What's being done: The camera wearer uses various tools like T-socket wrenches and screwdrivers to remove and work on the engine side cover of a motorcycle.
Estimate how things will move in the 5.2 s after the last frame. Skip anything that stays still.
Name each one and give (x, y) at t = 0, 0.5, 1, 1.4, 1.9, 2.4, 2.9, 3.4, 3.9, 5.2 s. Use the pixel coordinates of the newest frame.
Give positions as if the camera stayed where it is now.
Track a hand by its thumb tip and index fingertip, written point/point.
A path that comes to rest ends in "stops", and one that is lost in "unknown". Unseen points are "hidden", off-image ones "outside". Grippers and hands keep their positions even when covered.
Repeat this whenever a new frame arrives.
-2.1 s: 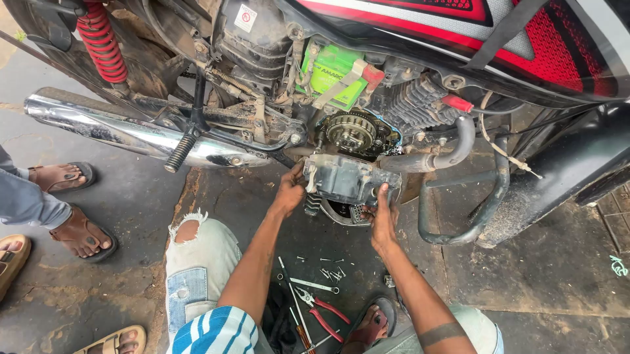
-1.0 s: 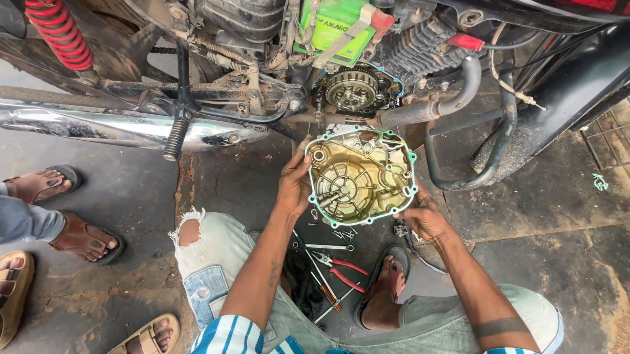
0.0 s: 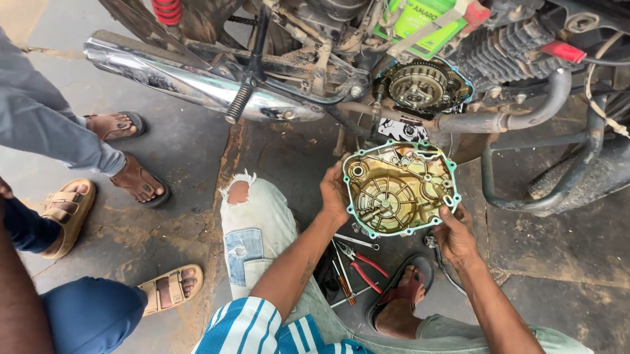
engine side cover: (400, 189) (411, 207) (433, 243) (430, 236) (468, 207) (470, 216) (459, 219) stops
dark cleaning rag: (326, 275) (326, 275) (326, 275) (326, 275) (326, 275) (326, 275) (326, 275) (349, 252) (373, 226) (330, 287)
left hand: (336, 163)/(352, 155) (358, 169)/(377, 168) (397, 197)/(411, 205) (403, 206)/(396, 205) (394, 236)/(385, 223) (382, 248)/(377, 230) (370, 253)/(366, 240) (367, 225)/(364, 225) (379, 202)/(374, 214) (383, 168)/(368, 146)
right hand: (442, 207)/(440, 191) (480, 227)/(467, 214) (487, 267)/(470, 252) (468, 252)/(453, 246) (483, 233)/(481, 233) (476, 244)/(465, 239) (435, 232)/(448, 250) (320, 230)/(319, 219) (387, 212)/(378, 213) (334, 285)/(342, 272)

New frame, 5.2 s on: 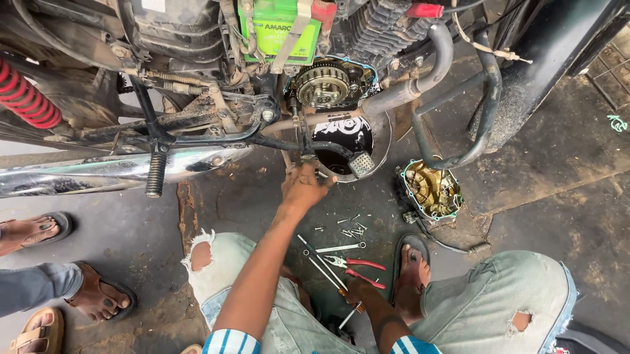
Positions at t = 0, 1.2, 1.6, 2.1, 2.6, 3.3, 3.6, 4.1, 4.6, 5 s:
small square oil strainer screen: hidden hidden hidden hidden (347, 120) (349, 147) (349, 144) (349, 150) (377, 163) (384, 183)
dark cleaning rag: (342, 307) (324, 314) stops
left hand: (335, 178)/(314, 162) (317, 168)/(292, 154) (315, 170)/(291, 155) (315, 171)/(292, 155) (315, 170)/(292, 156) (338, 163)/(333, 165) (345, 156)/(345, 160) (345, 160)/(343, 160) (374, 172)/(370, 173) (382, 188)/(375, 190)
right hand: (346, 301)/(348, 285) (349, 121)/(345, 116) (345, 113)/(344, 115) (343, 110)/(343, 111) (346, 122)/(344, 122) (356, 155)/(355, 155) (353, 156)/(351, 158) (384, 176)/(384, 181) (384, 186)/(375, 191) (393, 186)/(387, 191)

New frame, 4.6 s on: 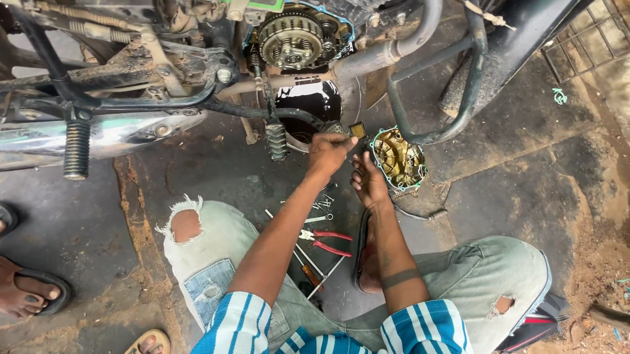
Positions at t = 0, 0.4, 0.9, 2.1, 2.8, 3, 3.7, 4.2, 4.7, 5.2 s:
blue-handled T-socket wrench: hidden hidden hidden (209, 181) (214, 169) (211, 174) (250, 194) (326, 179) (318, 155) (308, 152)
small square oil strainer screen: (357, 130) (362, 150) (351, 172) stops
dark cleaning rag: (303, 285) (303, 285) (303, 285) (270, 200) (302, 269) (291, 259) (294, 290) stops
left hand: (356, 140)/(350, 141) (362, 156)/(354, 158) (346, 179)/(333, 162) (275, 186)/(276, 197) (219, 207)/(210, 206) (218, 204)/(210, 206) (221, 192)/(219, 195) (277, 115)/(285, 86) (312, 92)/(306, 77) (312, 103)/(298, 77)
right hand: (364, 154)/(354, 159) (371, 154)/(365, 159) (357, 182)/(353, 193) (279, 186)/(272, 195) (297, 284)/(304, 259) (301, 273)/(304, 258) (298, 216)/(286, 182) (331, 196)/(320, 177) (328, 176)/(315, 162) (319, 166)/(300, 160)

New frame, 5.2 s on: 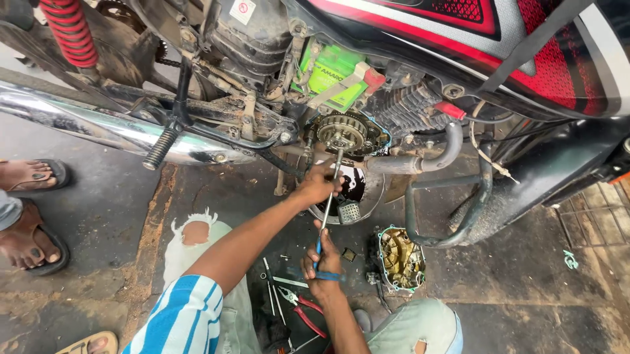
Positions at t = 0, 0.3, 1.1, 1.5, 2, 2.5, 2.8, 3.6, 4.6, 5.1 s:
blue-handled T-socket wrench: (326, 216) (331, 216) (331, 212) (325, 221) (322, 224) (317, 215) (330, 222) (337, 214) (346, 199) (336, 225)
left hand: (342, 179)/(338, 156) (330, 253)/(325, 225) (323, 263)/(319, 215) (319, 269)/(317, 223) (324, 279)/(334, 239) (316, 264)/(313, 258) (351, 268)/(345, 252) (332, 226)/(343, 214) (331, 350)/(332, 329) (308, 224)/(312, 221)
right hand: (330, 231)/(316, 220) (333, 229)/(316, 225) (347, 233)/(342, 235) (359, 244)/(348, 247) (388, 255)/(381, 258) (397, 256)/(395, 260) (258, 263)/(249, 260) (332, 244)/(352, 229) (327, 237)/(343, 222) (326, 251)/(327, 238)

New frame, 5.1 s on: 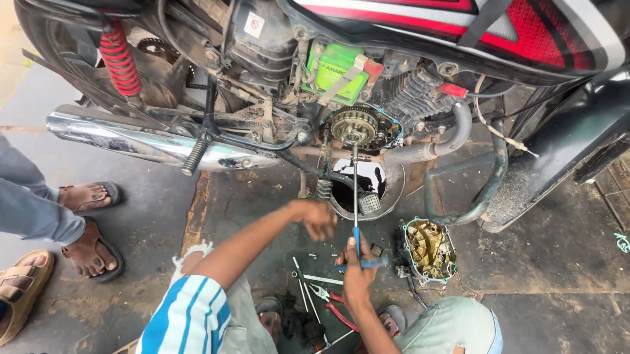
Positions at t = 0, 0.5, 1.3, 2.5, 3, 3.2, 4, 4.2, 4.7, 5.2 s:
blue-handled T-socket wrench: (355, 211) (340, 211) (339, 205) (341, 192) (341, 200) (333, 202) (343, 210) (342, 211) (334, 201) (335, 200)
left hand: (333, 222)/(337, 220) (344, 166)/(342, 150) (343, 210)/(339, 204) (348, 238)/(349, 251) (347, 229)/(344, 241) (342, 237)/(344, 243) (348, 174)/(347, 153) (347, 174)/(344, 152) (311, 259)/(338, 236) (316, 253)/(336, 236)
right hand: (350, 241)/(351, 231) (336, 242)/(333, 229) (324, 235)/(338, 220) (368, 219)/(350, 222) (354, 242)/(352, 243) (307, 225)/(303, 223) (338, 251)/(346, 253) (335, 250)/(346, 252) (377, 248)/(358, 244) (379, 234)/(376, 237)

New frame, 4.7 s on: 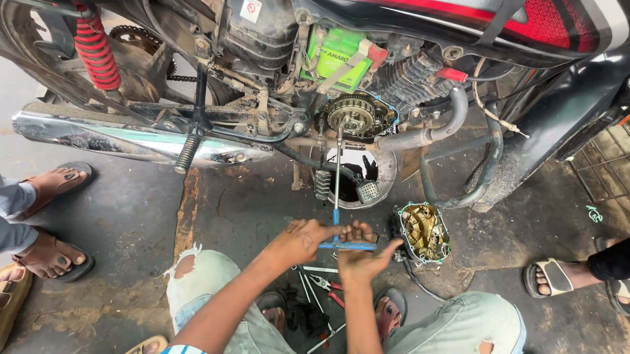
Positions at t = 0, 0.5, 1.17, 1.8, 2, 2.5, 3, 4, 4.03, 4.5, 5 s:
blue-handled T-socket wrench: (337, 193) (338, 192) (345, 197) (357, 191) (354, 192) (351, 203) (349, 204) (344, 198) stops
left hand: (317, 252)/(343, 228) (322, 246)/(341, 227) (331, 248)/(348, 232) (365, 245)/(370, 227) (362, 248)/(368, 219) (353, 211)/(341, 156) (351, 158)/(342, 138) (353, 163)/(341, 143) (354, 167)/(341, 144) (331, 261)/(350, 223) (336, 254)/(348, 233)
right hand: (382, 237)/(363, 235) (382, 224)/(379, 226) (392, 252)/(390, 252) (408, 218)/(390, 216) (388, 231)/(369, 234) (355, 231)/(351, 226) (356, 237)/(349, 227) (350, 229)/(343, 226) (348, 229)/(342, 227) (358, 223)/(350, 213) (391, 232)/(375, 234)

